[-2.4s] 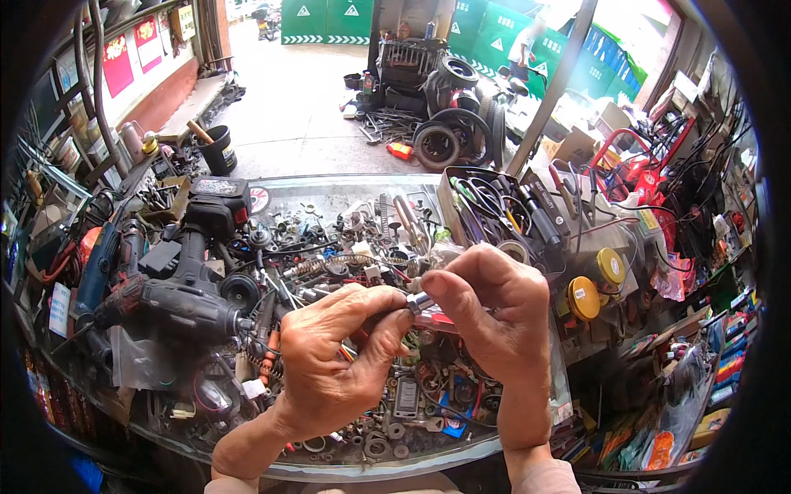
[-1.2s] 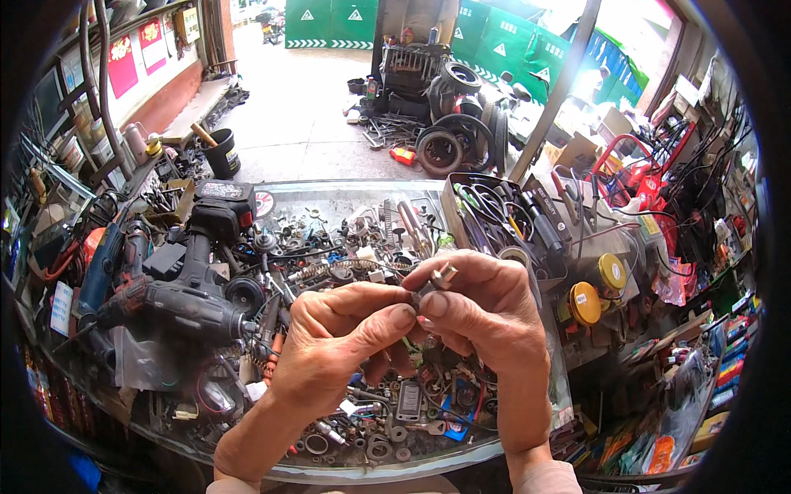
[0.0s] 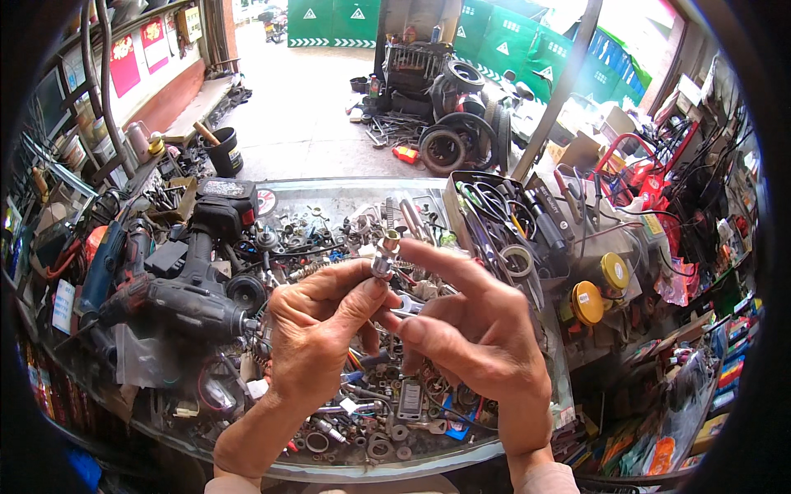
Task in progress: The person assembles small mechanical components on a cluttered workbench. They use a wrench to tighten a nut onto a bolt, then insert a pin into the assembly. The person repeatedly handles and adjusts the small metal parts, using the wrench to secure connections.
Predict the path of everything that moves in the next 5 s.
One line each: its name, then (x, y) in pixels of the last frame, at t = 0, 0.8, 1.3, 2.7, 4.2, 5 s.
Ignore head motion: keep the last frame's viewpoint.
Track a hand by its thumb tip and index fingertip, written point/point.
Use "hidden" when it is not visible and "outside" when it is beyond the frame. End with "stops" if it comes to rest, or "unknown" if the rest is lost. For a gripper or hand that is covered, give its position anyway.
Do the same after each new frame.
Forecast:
small metal bolt and nut fitting: (384, 258) (428, 304) (430, 301) (420, 292) (346, 322) (332, 318)
left hand: (378, 282)/(385, 265) (409, 322)/(409, 309) (406, 319)/(406, 311) (394, 310)/(399, 303) (329, 335)/(340, 313) (317, 330)/(327, 307)
right hand: (410, 331)/(406, 256) (441, 265)/(456, 295) (451, 267)/(445, 245) (457, 261)/(455, 292) (439, 313)/(441, 294) (432, 290)/(429, 274)

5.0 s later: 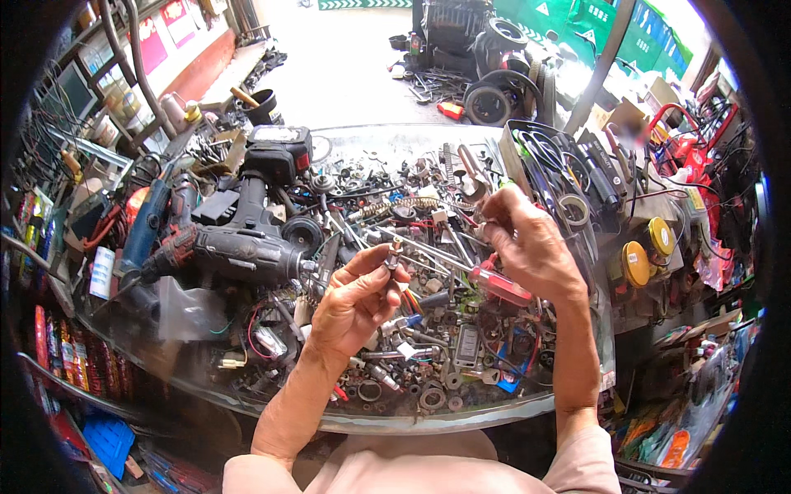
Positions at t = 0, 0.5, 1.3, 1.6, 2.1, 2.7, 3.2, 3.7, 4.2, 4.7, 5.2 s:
small metal bolt and nut fitting: (393, 256) (459, 211) (463, 226) (474, 234) (467, 252) (467, 354) (440, 202) (467, 246) (475, 244) (467, 211) (486, 218)
silver open-ended wrench: (492, 232) (533, 328) (516, 301) (518, 300) (518, 292) (506, 335) (468, 234) (523, 202) (525, 247) (551, 240) (551, 233)
left hand: (377, 269)/(389, 245) (429, 228)/(448, 184) (432, 236)/(457, 204) (449, 251)/(467, 217) (437, 252)/(460, 241) (455, 352)/(457, 342) (429, 211)/(427, 201) (444, 229)/(453, 234) (456, 232)/(462, 234) (449, 223)/(457, 199) (476, 239)/(455, 200)
right hand: (495, 231)/(492, 214) (550, 326)/(508, 214) (519, 296)/(493, 232) (525, 282)/(496, 256) (513, 276)/(486, 275) (499, 345)/(498, 325) (476, 262)/(476, 228) (511, 214)/(499, 211) (484, 249)/(489, 242) (490, 246)/(482, 225) (493, 239)/(476, 224)

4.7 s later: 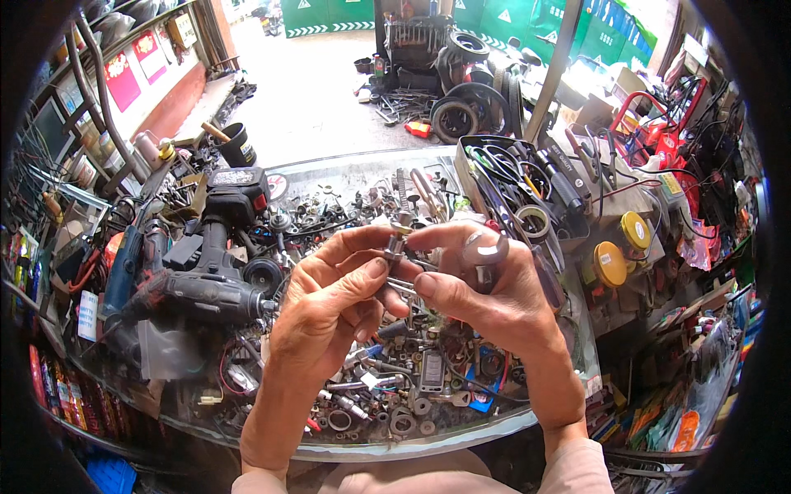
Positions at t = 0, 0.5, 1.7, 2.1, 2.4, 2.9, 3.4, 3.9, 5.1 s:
small metal bolt and nut fitting: (395, 247) (416, 251) (420, 268) (423, 275) (418, 274) (412, 266) (413, 272) (377, 235) (365, 229)
silver open-ended wrench: (486, 266) (487, 258) (501, 249) (501, 250) (500, 251) (492, 262) (492, 263) (479, 242) (468, 232)
left hand: (376, 262)/(388, 235) (406, 275)/(388, 236) (407, 274)/(391, 235) (412, 281)/(408, 256) (403, 276)/(403, 262) (382, 272)/(390, 258) (391, 273)/(398, 261) (365, 258)/(373, 224) (351, 242)/(366, 225)
right hand: (418, 281)/(413, 258) (421, 273)/(408, 258) (438, 251)/(430, 234) (435, 254)/(434, 249) (433, 257)/(426, 247) (432, 267)/(422, 253) (431, 256)/(432, 270) (450, 225)/(426, 262) (473, 251)/(468, 217)

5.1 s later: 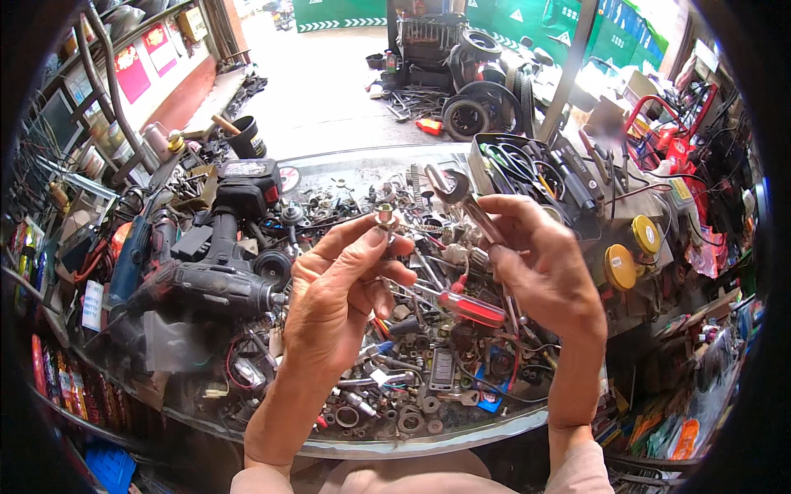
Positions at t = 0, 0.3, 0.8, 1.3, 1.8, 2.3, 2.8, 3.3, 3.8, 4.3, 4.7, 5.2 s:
small metal bolt and nut fitting: (384, 222) (384, 218) (376, 220) (381, 222) (401, 255) (384, 227) (382, 216) (384, 220) (388, 221) (442, 362) (406, 241) (401, 227)
silver open-ended wrench: (486, 228) (470, 273) (439, 296) (432, 303) (473, 301) (433, 319) (462, 299) (423, 322) (469, 309) (474, 261) (542, 219) (483, 300)
left hand: (370, 235)/(384, 218) (370, 237)/(382, 213) (373, 242)/(376, 214) (374, 244)/(379, 215) (382, 268)/(398, 237) (365, 243)/(387, 224) (362, 232)/(385, 212) (371, 249)/(374, 213) (360, 236)/(385, 215) (425, 357)/(436, 348) (399, 252)/(408, 243) (393, 245)/(392, 222)
right hand: (491, 248)/(486, 213) (484, 271)/(455, 246) (448, 292)/(431, 262) (441, 296)/(437, 280) (484, 288)/(451, 274) (485, 389)/(422, 270) (446, 368)/(420, 250) (379, 398)/(401, 274) (438, 348)/(434, 257) (480, 228)/(467, 245) (548, 213)/(529, 201) (441, 309)/(443, 266)

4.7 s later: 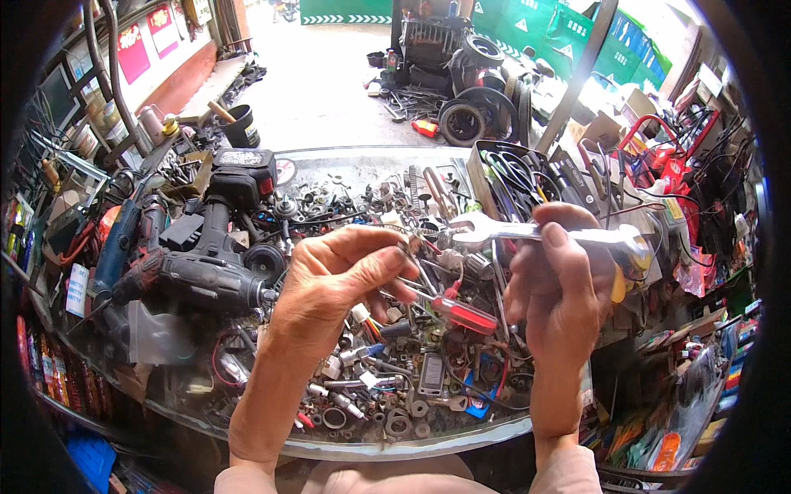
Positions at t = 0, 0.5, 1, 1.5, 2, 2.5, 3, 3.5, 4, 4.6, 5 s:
small metal bolt and nut fitting: (408, 246) (403, 231) (418, 235) (403, 254) (445, 333) (441, 348) (372, 230) (386, 265) (433, 267) (427, 281) (434, 277)
silver open-ended wrench: (546, 233) (487, 311) (449, 335) (498, 260) (486, 262) (478, 271) (418, 303) (488, 259) (499, 278) (505, 285) (514, 283)
left hand: (400, 256)/(408, 247) (395, 249)/(394, 225) (400, 255)/(402, 233) (365, 249)/(395, 263) (421, 311)/(440, 325) (441, 338)/(428, 358) (353, 218)/(371, 221) (347, 238)/(375, 246) (425, 274)/(421, 263) (413, 261)/(421, 272) (436, 295)/(432, 261)
right hand: (554, 228)/(534, 214) (445, 317)/(449, 274) (417, 330)/(423, 298) (515, 264)/(469, 249) (507, 249)/(476, 248) (464, 292)/(454, 296) (420, 314)/(396, 264) (561, 206)/(469, 252) (447, 270)/(444, 270) (442, 277)/(447, 274) (448, 273)/(454, 270)

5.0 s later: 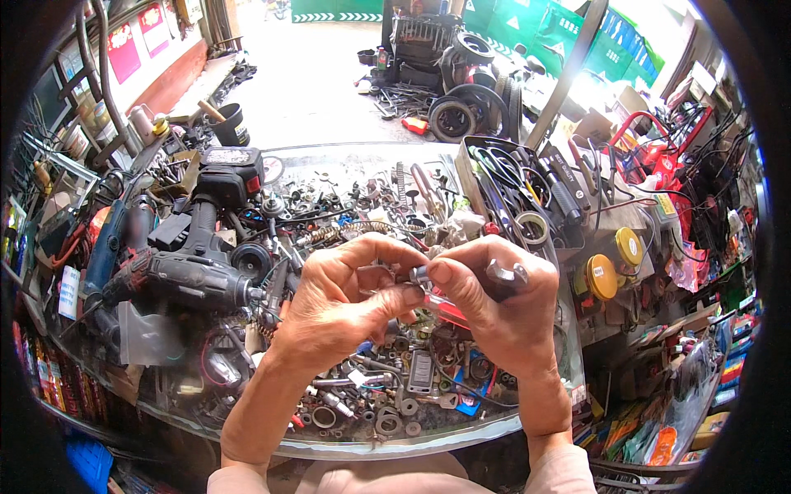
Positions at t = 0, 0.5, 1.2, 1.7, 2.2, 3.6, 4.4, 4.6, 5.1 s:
small metal bolt and nut fitting: (420, 274) (426, 266) (433, 271) (429, 266) (442, 252) (425, 247) (426, 250) (438, 256) (429, 252)
silver open-ended wrench: (503, 279) (514, 270) (515, 271) (515, 272) (499, 286) (503, 267) (512, 257) (495, 283) (507, 274)
left hand: (422, 292)/(419, 258) (414, 270)/(416, 257) (417, 273)/(412, 259) (416, 274)/(420, 264) (410, 271)/(420, 261) (411, 266)/(420, 257) (408, 272)/(415, 264) (414, 282)/(420, 268) (413, 274)/(419, 265)
right hand: (434, 270)/(441, 266) (444, 261)/(448, 261) (448, 254)/(453, 264) (440, 263)/(449, 260) (427, 274)/(442, 258) (432, 267)/(436, 253) (444, 248)/(459, 215) (416, 294)/(439, 240) (441, 276)/(449, 245)

